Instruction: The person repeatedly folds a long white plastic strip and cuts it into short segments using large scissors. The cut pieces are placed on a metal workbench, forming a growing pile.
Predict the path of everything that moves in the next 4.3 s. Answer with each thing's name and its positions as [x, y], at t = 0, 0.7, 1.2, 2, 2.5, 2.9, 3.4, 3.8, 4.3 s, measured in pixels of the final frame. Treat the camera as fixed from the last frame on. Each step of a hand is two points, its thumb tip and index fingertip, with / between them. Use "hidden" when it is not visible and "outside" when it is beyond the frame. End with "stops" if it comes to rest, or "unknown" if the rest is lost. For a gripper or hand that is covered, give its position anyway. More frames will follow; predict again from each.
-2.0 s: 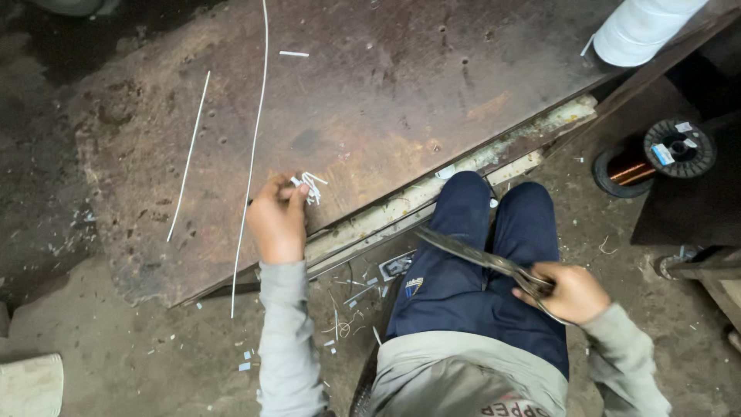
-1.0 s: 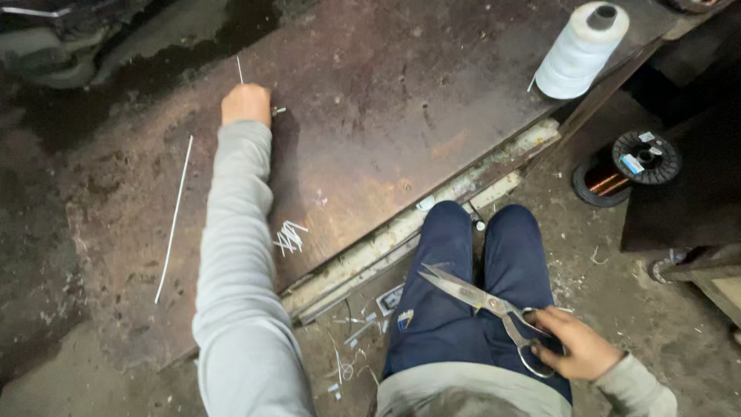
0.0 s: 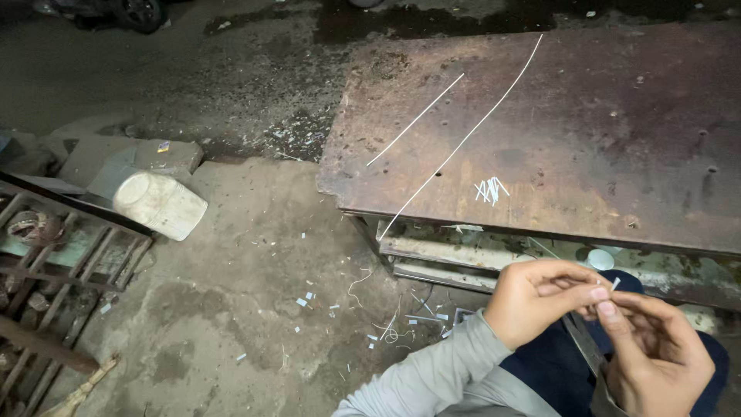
large metal scissors: [584, 343] [584, 343] [584, 343] [584, 343] [608, 407] [614, 402] [551, 279] stops
short white plastic strip: [613, 286] [599, 290] [604, 302] [548, 246] [543, 220] [573, 225] [574, 222] [579, 230] [586, 234]
left hand: [596, 291]/[601, 286] [601, 292]/[599, 272] [608, 297]/[600, 285] [544, 253]/[549, 249] [519, 219]/[516, 223] [542, 224]/[539, 227] [556, 221]/[546, 225] [561, 232]/[552, 232] [566, 237]/[558, 238]
right hand: [607, 308]/[617, 303] [601, 317]/[609, 300] [610, 316]/[619, 307] [599, 343]/[634, 326] outside outside [534, 318]/[519, 319] [512, 311]/[521, 295] [514, 306]/[523, 282]

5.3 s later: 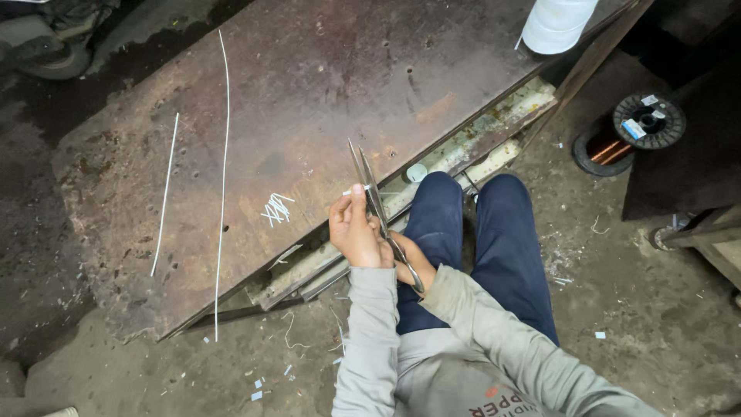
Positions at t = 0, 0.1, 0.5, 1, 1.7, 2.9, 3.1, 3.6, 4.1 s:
large metal scissors: [383, 226] [382, 225] [381, 226] [381, 226] [479, 246] [472, 287] [477, 280] stops
short white plastic strip: [357, 190] [355, 189] [353, 189] [352, 192] [247, 211] hidden hidden hidden hidden
pile of small white plastic segments: [277, 208] [277, 208] [277, 208] [277, 208] [277, 208] [262, 216] [265, 211] stops
left hand: [356, 191]/[351, 196] [356, 190]/[352, 195] [353, 190]/[348, 195] [353, 193]/[348, 199] [251, 218]/[247, 218] [238, 237]/[244, 230] [236, 230]/[243, 222] [254, 237]/[254, 216] [256, 241]/[249, 222]
right hand: [377, 258]/[370, 240] [378, 259]/[373, 243] [376, 263]/[371, 248] [376, 255]/[372, 246] [491, 278]/[522, 268] [503, 327]/[502, 305] [466, 273]/[467, 261] [481, 212]/[483, 220] [478, 211]/[480, 219]

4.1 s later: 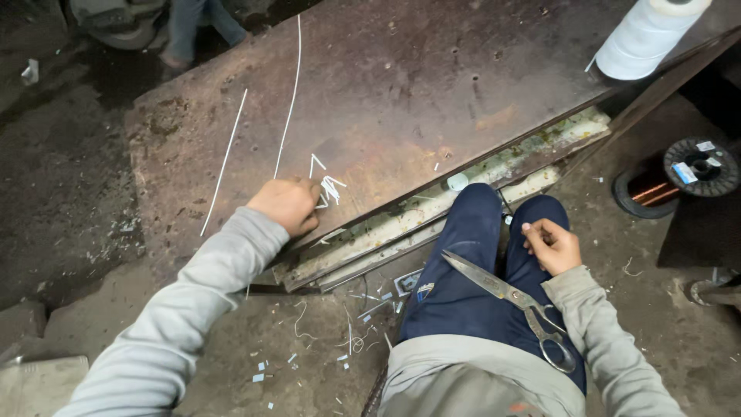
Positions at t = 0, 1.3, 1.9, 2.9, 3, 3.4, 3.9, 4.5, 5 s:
pile of small white plastic segments: [328, 186] [328, 180] [332, 181] [331, 177] [331, 177] [332, 176] [328, 175] [326, 170] [334, 166]
left hand: [313, 214]/[310, 195] [321, 200]/[322, 188] [315, 183]/[327, 158] [316, 184]/[323, 181] [318, 185]/[322, 182] [317, 193]/[322, 187] [317, 197]/[319, 190] [306, 168]/[298, 165] [328, 185]/[331, 181]

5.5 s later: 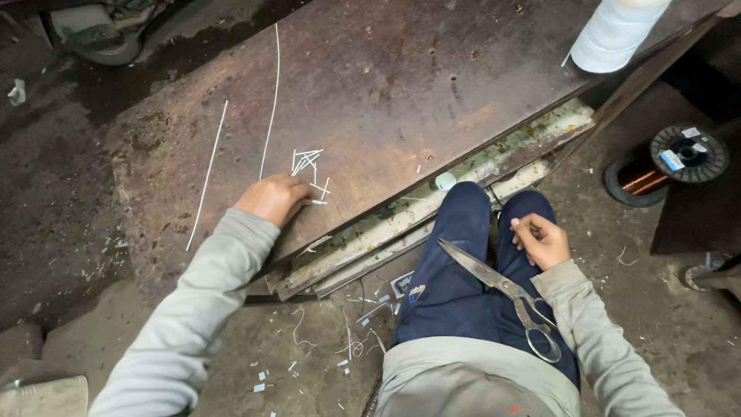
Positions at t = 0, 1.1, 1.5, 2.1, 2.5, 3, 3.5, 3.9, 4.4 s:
small white plastic segment: hidden hidden [332, 193] [381, 168] stops
left hand: [303, 198]/[307, 194] [326, 191]/[322, 183] [322, 194]/[317, 190] [313, 166]/[307, 160] [317, 180]/[310, 177] [311, 179]/[300, 169] [311, 179]/[301, 170] [316, 181]/[306, 176] [337, 168]/[304, 145]

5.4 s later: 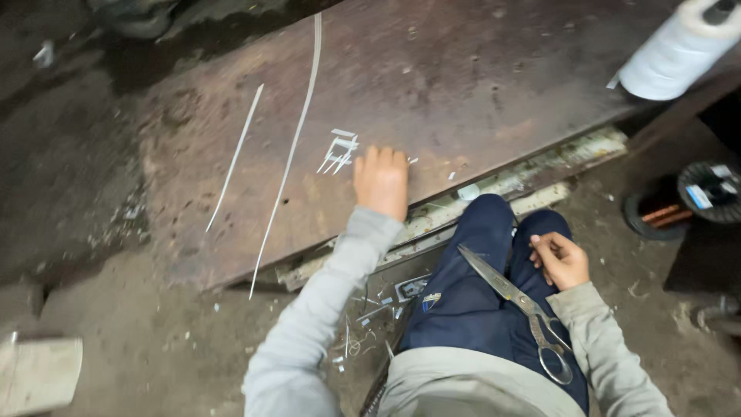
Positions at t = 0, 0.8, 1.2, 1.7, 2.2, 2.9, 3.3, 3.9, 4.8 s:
medium-length white plastic strip: [236, 158] [236, 158] [236, 158] [255, 135] [424, 178] [368, 296] [384, 289] [384, 328] [388, 347]
small white plastic segment: [412, 161] [438, 244] [396, 220] [417, 173] [402, 203] [377, 252] [393, 242] hidden hidden
left hand: [402, 167]/[400, 166] [436, 257]/[427, 243] [358, 249]/[332, 223] [237, 200]/[229, 203] [378, 279]/[378, 275] [345, 284]/[335, 273] [353, 293]/[343, 274] [358, 288]/[346, 274] [366, 289]/[352, 277]
right hand: [536, 240]/[533, 247] [456, 255]/[452, 243] [402, 219]/[397, 214] [430, 187]/[421, 166] [441, 175]/[435, 167] [385, 263]/[387, 249] [398, 254]/[400, 242] [384, 287]/[383, 274] [390, 301]/[387, 283]

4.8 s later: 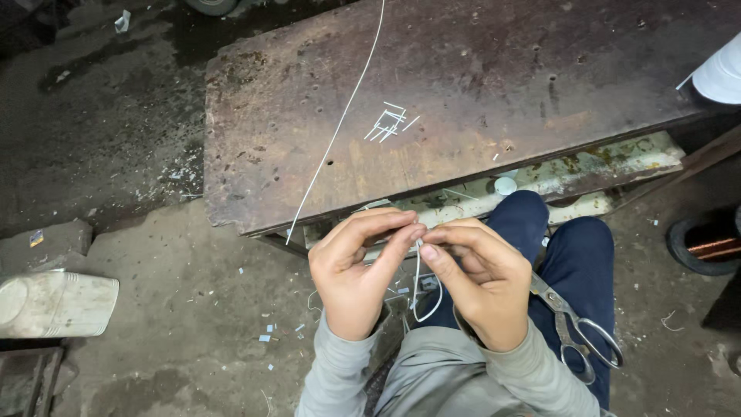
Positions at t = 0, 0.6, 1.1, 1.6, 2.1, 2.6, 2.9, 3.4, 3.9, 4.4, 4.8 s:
large metal scissors: [552, 299] [552, 299] [552, 299] [552, 299] [578, 309] [496, 249] [445, 200] [443, 184] [447, 179] [455, 177] [458, 185]
medium-length white plastic strip: [421, 295] [447, 300] [461, 254] [391, 167] [434, 153] [441, 149] [449, 166] [459, 163] [459, 166] [464, 156] [416, 156]
small white plastic segment: hidden hidden [412, 221] [342, 164] [380, 156] [388, 150] [400, 164] [413, 170] [414, 166] [416, 161] [410, 152]
left hand: [413, 230]/[403, 215] [413, 231]/[408, 218] [412, 234]/[411, 221] [348, 168]/[353, 165] [385, 159]/[391, 152] [396, 152]/[401, 147] [409, 166]/[411, 162] [420, 171]/[425, 170] [422, 169]/[427, 170] [423, 162]/[431, 166] [419, 154]/[420, 154]
right hand: [430, 253]/[429, 235] [430, 250]/[418, 244] [427, 239]/[427, 225] [581, 375]/[595, 355] [590, 375]/[600, 365] [508, 322]/[490, 312] [441, 265]/[440, 257] [428, 245]/[425, 224] [433, 247]/[425, 222] [437, 252]/[424, 227] [432, 252]/[430, 242]

